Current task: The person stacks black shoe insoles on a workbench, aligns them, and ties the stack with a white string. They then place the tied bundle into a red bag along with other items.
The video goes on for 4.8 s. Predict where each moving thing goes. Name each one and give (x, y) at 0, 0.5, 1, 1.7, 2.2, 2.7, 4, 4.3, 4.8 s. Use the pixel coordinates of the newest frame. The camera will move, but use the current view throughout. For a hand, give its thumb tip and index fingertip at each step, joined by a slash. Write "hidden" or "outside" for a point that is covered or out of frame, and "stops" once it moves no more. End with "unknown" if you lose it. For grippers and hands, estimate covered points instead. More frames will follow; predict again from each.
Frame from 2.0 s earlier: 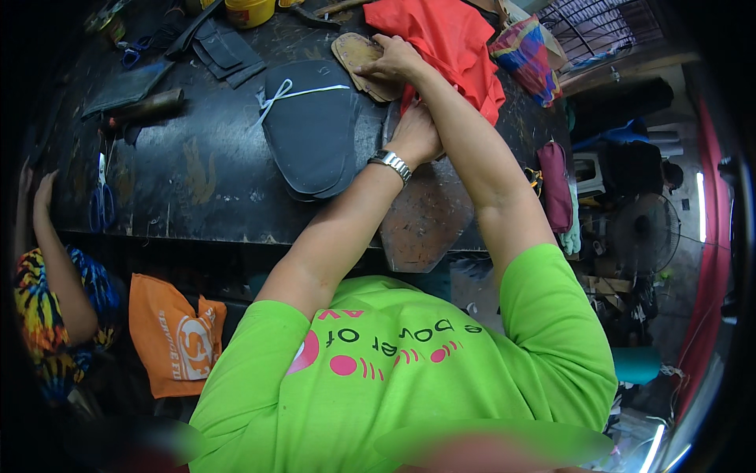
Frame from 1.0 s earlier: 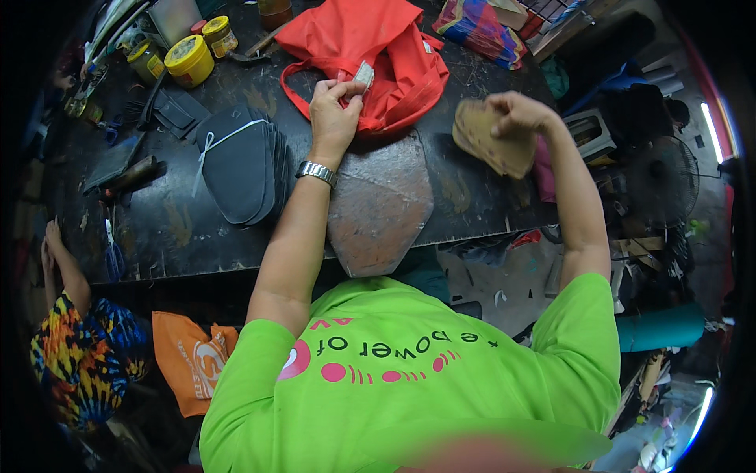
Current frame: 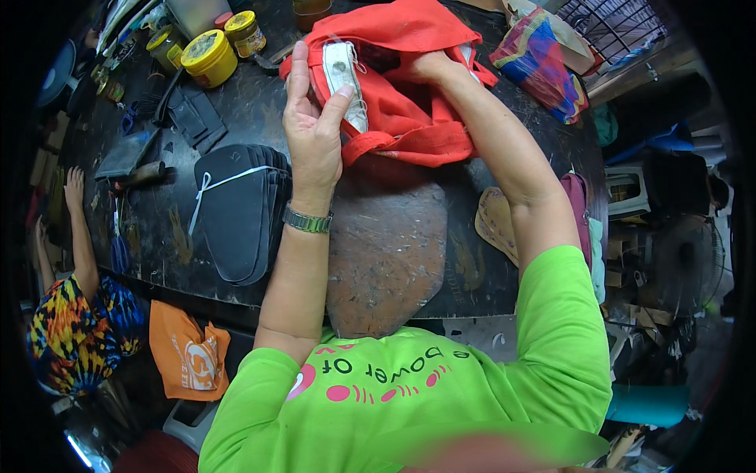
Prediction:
red fabric tote bag: (390, 83) (398, 90) (385, 88) (372, 81) (390, 88) (364, 115) (364, 115) (364, 115) (379, 94)
tied bundle of black insoles: (242, 210) (242, 210) (242, 210) (242, 210) (242, 210) (242, 210) (331, 185) (474, 96) (404, 100)
clear plastic bag of dark pieces: hidden hidden hidden (478, 167) (373, 260) (365, 258) stops
left hand: (350, 89)/(307, 45) (356, 96)/(354, 63) (325, 90)/(320, 66) (318, 85)/(310, 66) (328, 86)/(317, 64) (310, 285)/(299, 212) (296, 253)/(251, 110) (384, 65)/outside (363, 67)/(361, 48)
right hand: (384, 77)/(378, 32) (412, 5)/outside (398, 34)/(400, 21) (489, 211)/(500, 173) (396, 316)/(378, 278) (382, 192)/(351, 171) (349, 295)/(357, 126) (497, 117)/(467, 88) (417, 66)/(392, 75)

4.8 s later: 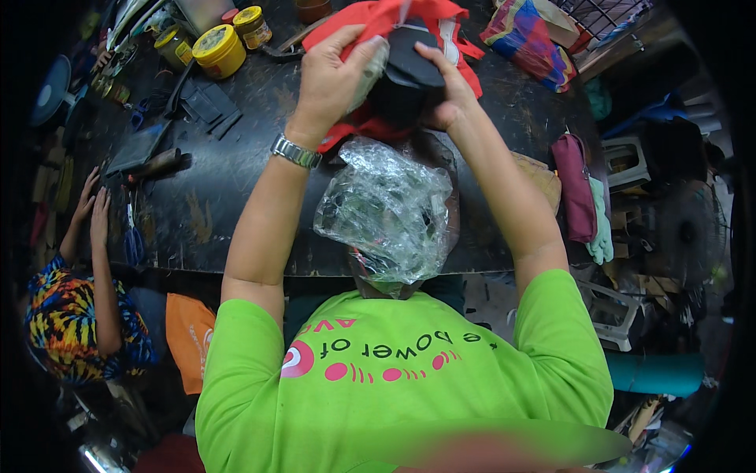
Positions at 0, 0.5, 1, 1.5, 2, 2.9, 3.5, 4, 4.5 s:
red fabric tote bag: (390, 65) (371, 66) (370, 56) (390, 61) (388, 55) (405, 41) (412, 45) stops
multicolored mesh bag: (529, 44) (529, 44) (529, 44) (529, 44) (529, 44) (529, 44) (529, 44) (534, 40) (562, 71)
left hand: (372, 44)/(368, 30) (285, 33)/(287, 21) (268, 53)/(270, 39) (296, 60)/(298, 47) (308, 66)/(302, 49) outside (371, 25)/outside (301, 142)/(297, 103) (310, 220)/(298, 184)
right hand: (418, 44)/(394, 55) (366, 30)/(382, 33) (446, 86)/(436, 69) (435, 74)/(442, 55) (449, 42)/(461, 40) (492, 21)/(518, 7) (419, 51)/(440, 37) (507, 44)/(524, 35) (517, 46)/(532, 41)

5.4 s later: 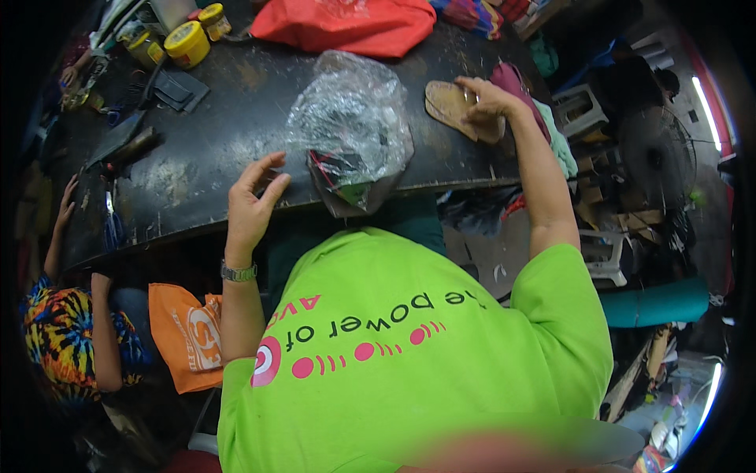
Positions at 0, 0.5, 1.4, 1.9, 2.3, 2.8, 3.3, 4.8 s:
stack of tan insole patterns: (462, 111) (461, 97) (444, 97) stops
clear plastic bag of dark pieces: (351, 128) (351, 128) (349, 160) (354, 153) (366, 135) (366, 135) (367, 147) (419, 49)
multicolored mesh bag: (469, 14) (469, 14) (453, 4) outside outside (232, 133) (249, 112) (255, 112)
left hand: (285, 179)/(283, 156) (292, 154)/(291, 133) (304, 155)/(294, 138) (307, 148)/(300, 130) (288, 136)/(287, 120) (269, 178)/(229, 148) (299, 171)/(279, 142) (339, 324)/(390, 267)
right hand: (467, 122)/(458, 82) (459, 103)/(454, 81) outside outside outside (276, 102)/(240, 93) (412, 137)/(384, 112) (335, 108)/(335, 95)

